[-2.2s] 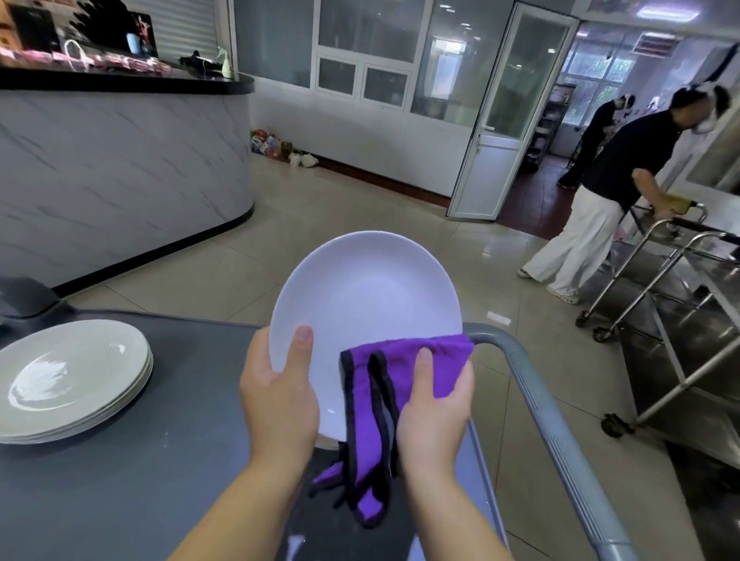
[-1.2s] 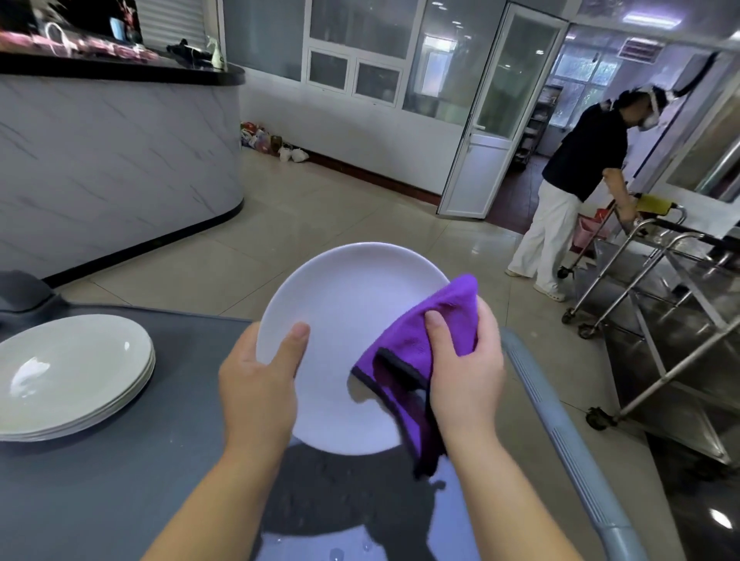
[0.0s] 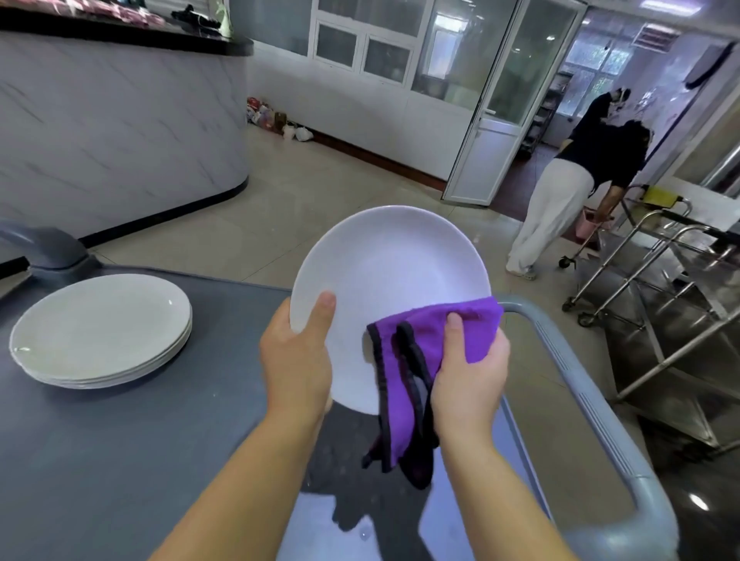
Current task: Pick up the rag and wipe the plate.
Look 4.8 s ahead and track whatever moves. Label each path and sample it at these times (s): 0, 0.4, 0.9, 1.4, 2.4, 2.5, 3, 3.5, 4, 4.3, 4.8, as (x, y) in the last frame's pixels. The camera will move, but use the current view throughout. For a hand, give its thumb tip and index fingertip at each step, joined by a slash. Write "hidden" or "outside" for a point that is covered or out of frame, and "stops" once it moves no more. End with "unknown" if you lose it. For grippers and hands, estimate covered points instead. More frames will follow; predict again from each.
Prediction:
white round plate: (390, 309) (381, 319) (374, 319) (340, 290) (402, 320) (408, 323) (395, 340) (369, 332) (369, 339) (383, 350) (386, 367)
purple rag with black trim: (422, 364) (435, 326) (432, 333) (410, 390) (401, 353) (415, 340) (377, 335) (397, 365) (407, 345) (469, 380) (479, 376)
left hand: (326, 291)/(333, 291) (323, 279)/(325, 276) (326, 294)/(327, 293) (280, 278)/(296, 288) (344, 297)/(369, 343) (357, 299)/(381, 339) (327, 282)/(368, 337) (328, 318)/(337, 326) (341, 305)/(336, 309) (353, 305)/(336, 286) (372, 365)/(340, 329)
right hand: (460, 311)/(473, 309) (447, 278)/(469, 254) (439, 286)/(464, 264) (411, 343)/(439, 331) (408, 374)/(384, 336) (426, 356)/(412, 316) (377, 357)/(348, 322) (391, 398)/(371, 355) (408, 373)/(400, 347) (427, 371)/(433, 332) (478, 315)/(467, 323)

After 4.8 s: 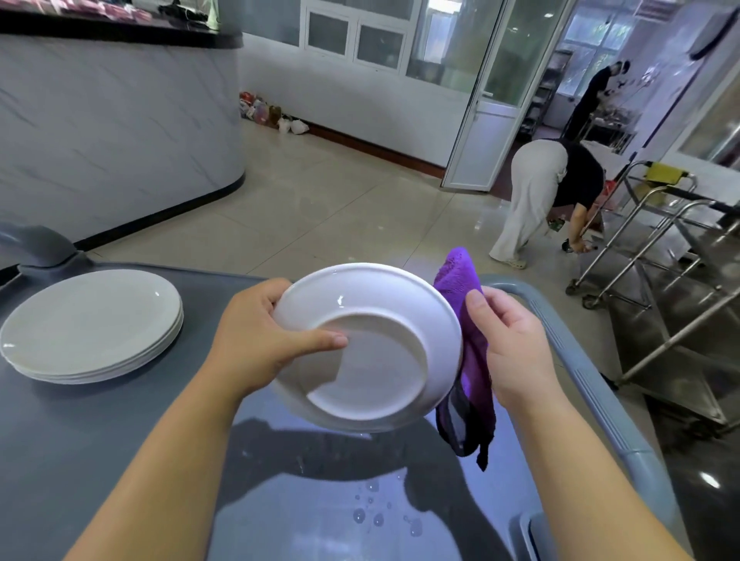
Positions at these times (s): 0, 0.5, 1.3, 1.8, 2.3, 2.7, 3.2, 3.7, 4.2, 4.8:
white round plate: (367, 347) (362, 372) (359, 370) (359, 321) (367, 320) (372, 308) (349, 297) (335, 285) (341, 284) (336, 262)
purple rag with black trim: (465, 353) (465, 324) (399, 318) (427, 357) (439, 343) (448, 344) (404, 368) (381, 368) (392, 363) (370, 361)
left hand: (351, 345)/(320, 311) (352, 363)/(313, 337) (361, 351)/(324, 338) (344, 307)/(310, 294) (352, 312)/(320, 292) (347, 312)/(320, 285) (329, 306)/(286, 285) (315, 289)/(263, 280) (297, 281)/(256, 279) (302, 275)/(258, 275)
right hand: (463, 292)/(451, 300) (456, 292)/(490, 293) (386, 302)/(391, 288) (447, 284)/(436, 310) (465, 257)/(458, 302) (457, 252)/(459, 298) (449, 283)/(427, 323) (441, 283)/(408, 317) (451, 281)/(418, 301) (443, 284)/(413, 301)

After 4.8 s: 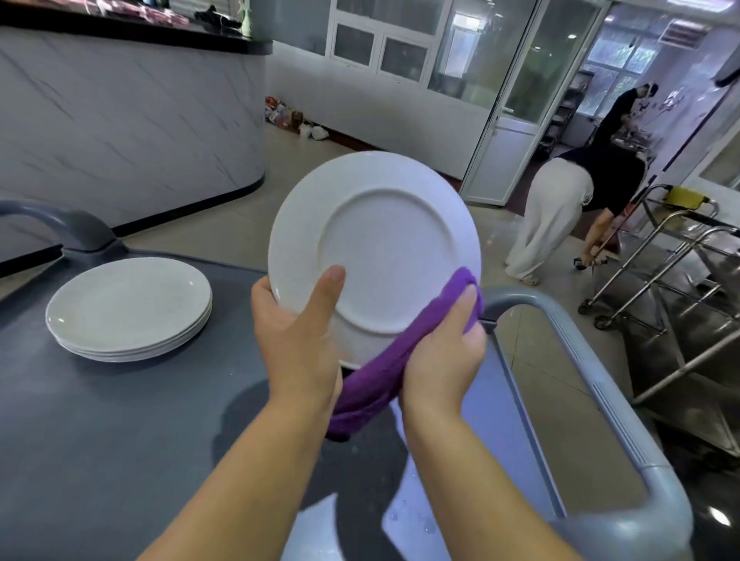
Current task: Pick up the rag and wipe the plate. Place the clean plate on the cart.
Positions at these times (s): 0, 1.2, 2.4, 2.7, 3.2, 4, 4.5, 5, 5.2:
white round plate: (375, 259) (389, 256) (361, 292) (362, 289) (351, 295) (415, 329) (447, 321) (350, 341) (289, 343)
purple rag with black trim: (399, 356) (416, 356) (372, 297) (419, 337) (377, 362) (482, 411) (534, 416) (495, 407) (453, 375)
left hand: (345, 268)/(302, 267) (347, 252)/(322, 254) (325, 262)/(324, 277) (325, 261)/(319, 282) (318, 269)/(313, 286) (424, 360)/(419, 358) (391, 349)/(369, 351) (296, 377)/(295, 363) (225, 375)/(226, 364)
right hand: (475, 287)/(442, 302) (488, 287)/(448, 304) (383, 301)/(369, 270) (426, 300)/(417, 279) (391, 348)/(368, 331) (478, 318)/(463, 324) (535, 342)/(549, 352) (459, 327)/(460, 353) (413, 316)/(424, 343)

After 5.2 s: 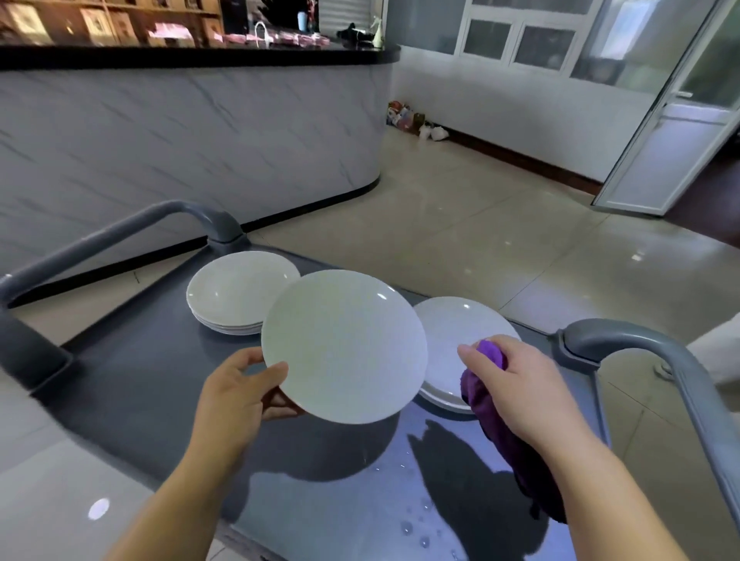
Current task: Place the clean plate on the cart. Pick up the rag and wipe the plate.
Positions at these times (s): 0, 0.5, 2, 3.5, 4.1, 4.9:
white round plate: (345, 346) (234, 302) (240, 285) stops
purple rag with black trim: (499, 416) (346, 365) (359, 362) (558, 464) (562, 480) (576, 471)
white round plate: (460, 345) (460, 345) (460, 345) (430, 360) (427, 326) (469, 318)
left hand: (282, 364)/(285, 355) (180, 320)/(183, 313) (257, 328)/(252, 332) (395, 368)/(399, 357) (398, 339)/(399, 309) (426, 315)/(464, 297)
right hand: (464, 343)/(473, 374) (312, 315)/(336, 335) (327, 313)/(349, 331) (541, 417)/(572, 432) (553, 402)/(585, 423) (600, 381)/(615, 427)

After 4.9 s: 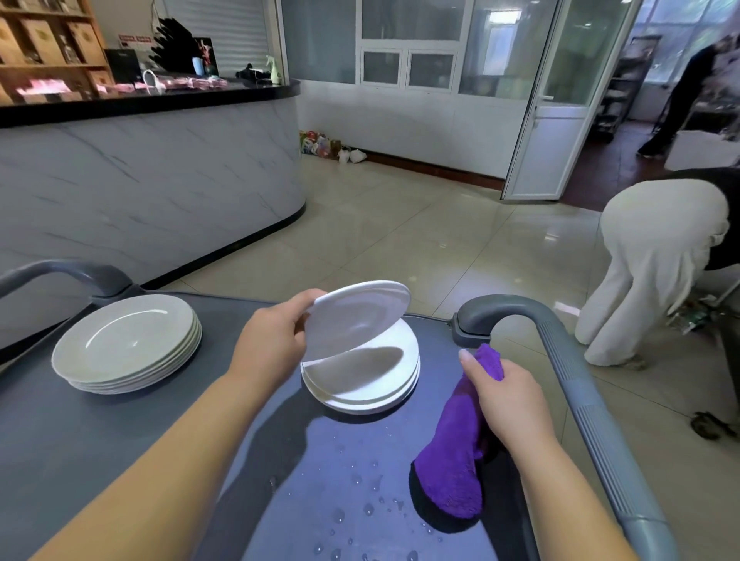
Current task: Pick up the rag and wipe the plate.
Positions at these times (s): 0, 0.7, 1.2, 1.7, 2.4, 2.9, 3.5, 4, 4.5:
purple rag with black trim: (457, 440) (450, 404) (421, 322) (391, 332) (396, 356) (384, 374) (388, 352) (402, 346) (418, 343)
white round plate: (353, 319) (334, 337) (328, 367) (329, 374) (332, 340) (317, 360) (313, 342) (325, 359) (341, 359)
left hand: (296, 325)/(329, 300) (280, 328)/(296, 303) (283, 336)/(300, 314) (286, 334)/(293, 316) (278, 318)/(284, 318) (268, 317)/(281, 321) (264, 308)/(271, 310) (278, 306)/(286, 301) (299, 330)/(299, 313)
right hand: (464, 351)/(482, 389) (460, 354)/(447, 354) (411, 295)/(404, 304) (383, 304)/(389, 262) (412, 320)/(444, 280) (396, 339)/(417, 286) (401, 321)/(433, 274) (400, 320)/(410, 265) (416, 319)/(427, 262)

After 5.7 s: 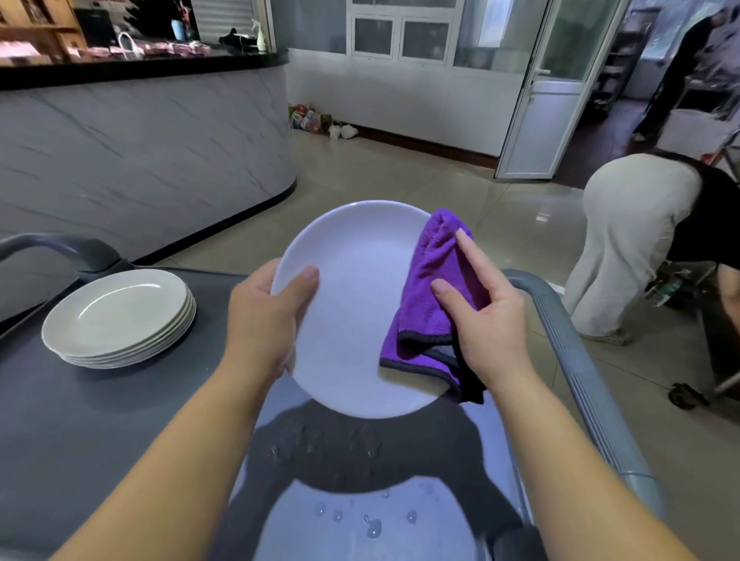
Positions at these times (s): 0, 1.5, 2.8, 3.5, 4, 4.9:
purple rag with black trim: (434, 307) (399, 302) (459, 387) (422, 327) (397, 340) (398, 319)
white round plate: (370, 309) (360, 319) (363, 327) (352, 352) (320, 287) (297, 289)
left hand: (320, 269)/(319, 267) (323, 305)/(339, 314) (344, 322)/(292, 272) (343, 340)/(300, 328) (285, 286)/(260, 270) (251, 281)/(239, 261)
right hand: (435, 281)/(458, 227) (396, 292)/(395, 247) (417, 339)/(419, 308) (403, 275)/(393, 240) (424, 268)/(417, 274) (405, 214)/(398, 252)

